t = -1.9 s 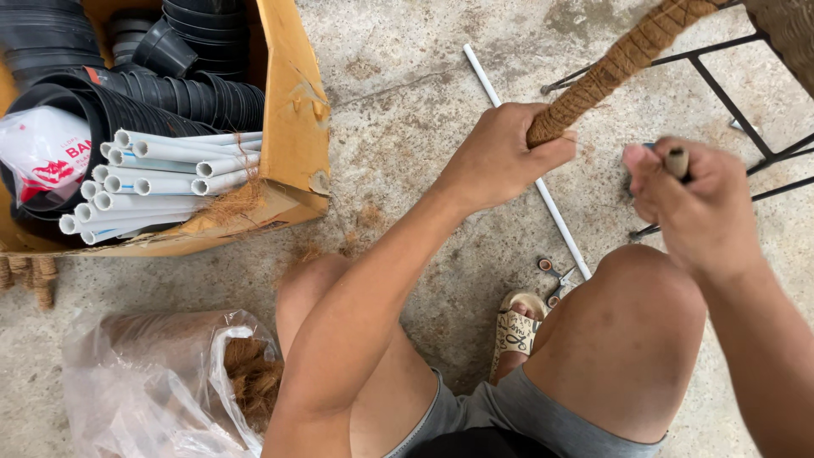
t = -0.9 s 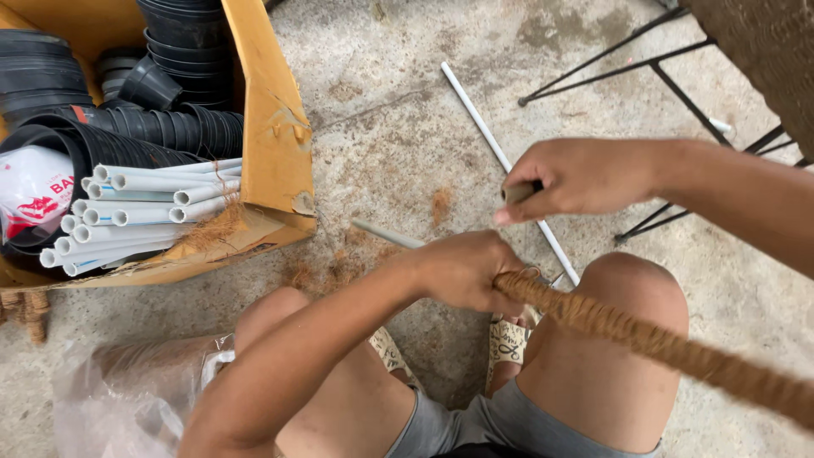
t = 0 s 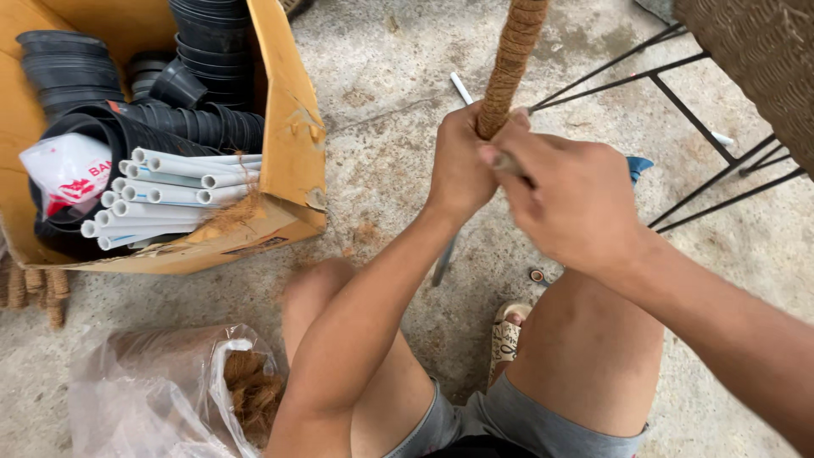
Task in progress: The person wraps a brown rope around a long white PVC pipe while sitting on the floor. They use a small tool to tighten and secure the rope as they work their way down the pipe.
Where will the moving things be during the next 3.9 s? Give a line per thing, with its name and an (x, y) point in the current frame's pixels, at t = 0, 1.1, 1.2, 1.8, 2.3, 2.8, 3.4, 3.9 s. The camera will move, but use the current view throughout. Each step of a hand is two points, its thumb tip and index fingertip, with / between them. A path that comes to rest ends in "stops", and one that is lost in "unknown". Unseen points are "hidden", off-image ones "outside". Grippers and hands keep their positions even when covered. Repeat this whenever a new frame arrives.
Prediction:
PVC pipe wrapped in brown coir: (507, 74) (555, 95) (552, 91) (529, 80) (540, 83) (583, 107) (610, 238) (500, 263)
thread spool on a cardboard tube: (509, 165) (590, 153) (585, 152) (538, 186) (551, 215) (612, 164) (530, 166) (545, 159)
left hand: (527, 117)/(522, 143) (535, 156)/(518, 175) (530, 152)/(521, 170) (529, 116)/(513, 153) (525, 132)/(516, 143) (551, 161)/(532, 187) (535, 259)/(510, 270) (497, 279)/(489, 269)
right hand: (497, 162)/(498, 154) (527, 144)/(535, 147) (525, 142)/(530, 141) (504, 166)/(527, 204) (516, 195)/(524, 213) (588, 157)/(602, 199) (501, 185)/(549, 202) (518, 180)/(561, 181)

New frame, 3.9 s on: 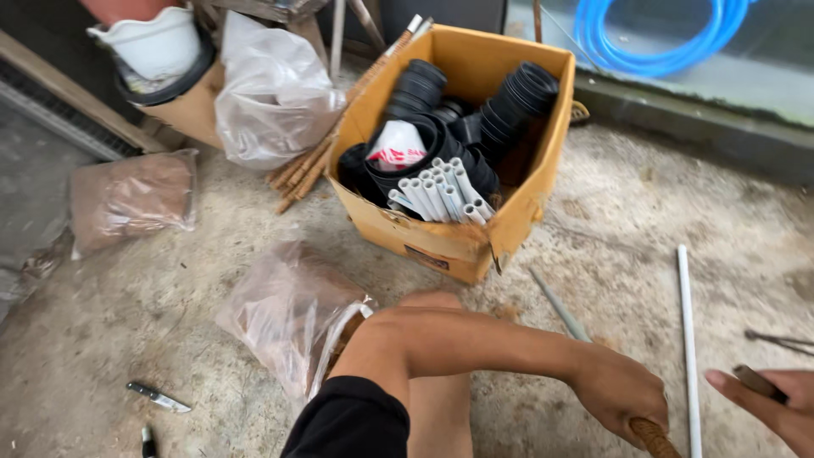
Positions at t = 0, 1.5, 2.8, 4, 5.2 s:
PVC pipe wrapped in brown coir: (654, 440) outside (695, 312) (693, 371) outside
thread spool on a cardboard tube: (759, 383) outside (723, 379) (759, 409) (813, 457)
left hand: (642, 452)/(636, 436) outside/(784, 393) (678, 358)/(653, 376) (685, 413)/(671, 427) outside/(667, 457)
right hand: (711, 381)/(767, 418) outside (696, 362)/(710, 396) (726, 396)/(736, 419) (753, 450)/outside

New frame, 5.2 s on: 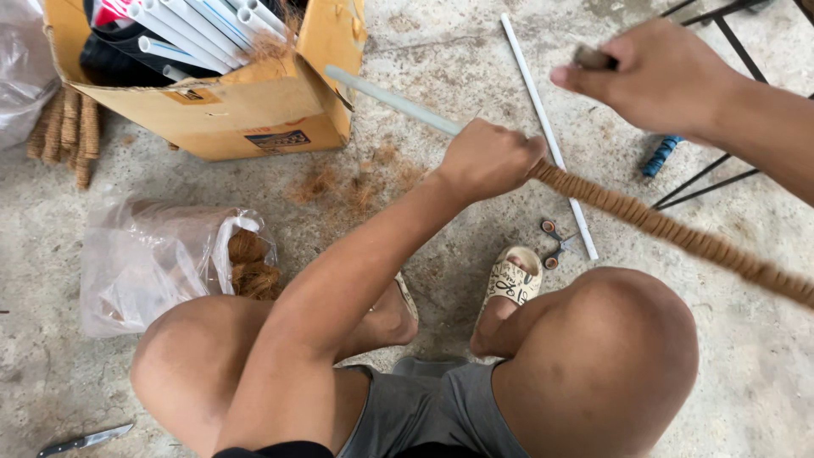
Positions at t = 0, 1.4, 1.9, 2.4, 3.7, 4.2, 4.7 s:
PVC pipe wrapped in brown coir: (610, 204) (571, 27) (539, 71) (541, 87) (549, 49) (592, 51) (547, 14)
thread spool on a cardboard tube: (595, 60) (609, 97) (594, 119) (585, 127) (598, 107) (606, 106) (610, 46)
left hand: (534, 163)/(522, 161) (563, 101)/(541, 126) (547, 164)/(519, 156) (542, 175)/(533, 168) (548, 117)/(559, 136) (569, 133)/(551, 157) (558, 116)/(563, 101)
right hand: (559, 87)/(617, 117) (583, 99)/(604, 134) (559, 131)/(535, 115) (541, 149)/(527, 144) (553, 125)/(538, 119) (571, 129)/(554, 129) (576, 66)/(558, 85)

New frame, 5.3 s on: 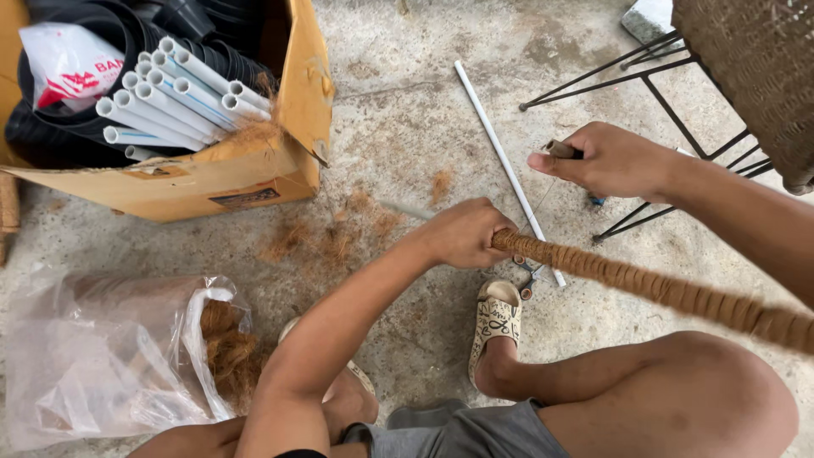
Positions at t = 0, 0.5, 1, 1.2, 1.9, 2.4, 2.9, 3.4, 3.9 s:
PVC pipe wrapped in brown coir: (585, 265) (567, 238) (558, 131) (549, 129) (573, 165) (583, 169) (557, 329) (555, 331) (596, 218)
thread spool on a cardboard tube: (563, 151) (519, 151) (492, 230) (525, 233) (583, 211) (516, 211) (504, 227) (486, 215) (481, 209)
left hand: (510, 252)/(501, 253) (506, 231)/(490, 230) (521, 179)/(504, 198) (524, 176)/(506, 200) (541, 226)/(516, 237) (529, 256)/(526, 261) (483, 295)/(486, 283) (479, 275)/(486, 265) (500, 240)/(483, 246)
right hand: (528, 167)/(588, 183) (496, 167)/(535, 186) (484, 218)/(499, 227) (508, 214)/(527, 239) (558, 207)/(583, 235) (503, 213)/(504, 236) (486, 238)/(528, 247) (472, 221)/(515, 242) (482, 217)/(500, 230)

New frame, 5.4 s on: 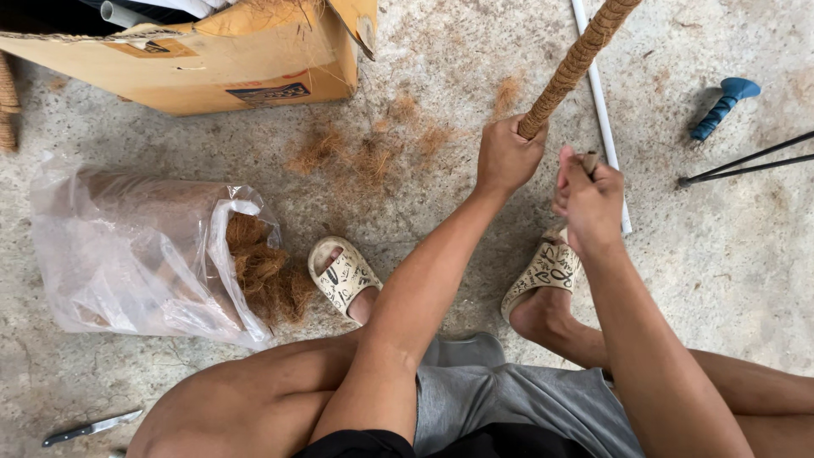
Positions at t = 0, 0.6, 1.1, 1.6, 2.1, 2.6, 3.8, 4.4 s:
PVC pipe wrapped in brown coir: (560, 87) (575, 132) (557, 175) (539, 147) (490, 159) (560, 122) (568, 110) (512, 139)
thread spool on a cardboard tube: (589, 164) (612, 184) (580, 220) (565, 218) (522, 221) (581, 225) (579, 215) (540, 234)
left hand: (547, 120)/(537, 143) (585, 208)/(584, 207) (573, 257)/(549, 263) (545, 174)/(538, 177) (514, 194)/(513, 212) (581, 200)/(573, 212) (584, 200)/(562, 227) (535, 195)/(543, 219)
right hand: (564, 150)/(562, 184) (586, 190)/(563, 178) (556, 238)/(534, 234) (539, 229)/(531, 229) (505, 234)/(503, 242) (560, 246)/(553, 248) (555, 220)/(550, 230) (527, 242)/(515, 242)

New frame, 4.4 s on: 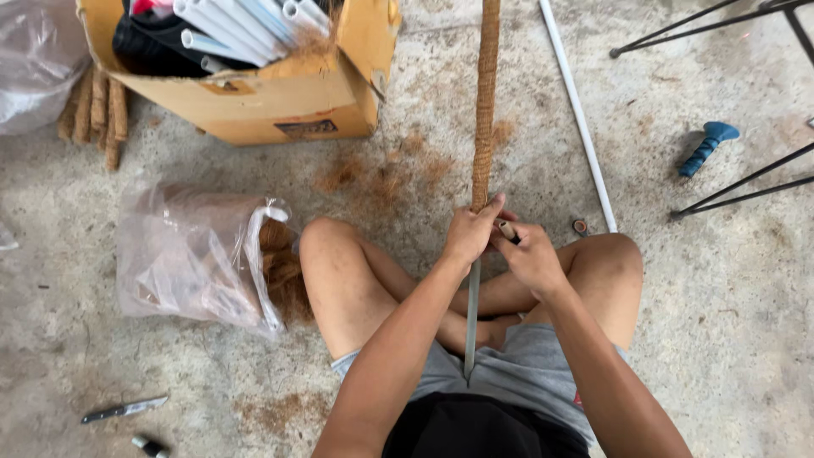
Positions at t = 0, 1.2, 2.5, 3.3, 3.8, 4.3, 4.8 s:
PVC pipe wrapped in brown coir: (482, 153) (478, 183) (634, 212) (635, 212) (521, 148) (534, 156) (527, 159)
thread spool on a cardboard tube: (507, 232) (527, 222) (551, 172) (514, 182) (506, 212) (481, 218) (521, 231)
left hand: (501, 197)/(511, 220) (502, 210)/(500, 233) (555, 253)/(528, 257) (516, 216)/(505, 218) (532, 179)/(516, 201) (542, 185)/(531, 198) (537, 180)/(521, 216)
right hand: (496, 238)/(487, 238) (508, 219)/(518, 240) (522, 185)/(569, 195) (505, 186)/(523, 198) (499, 211)/(506, 208) (480, 219)/(495, 212) (509, 222)/(522, 232)

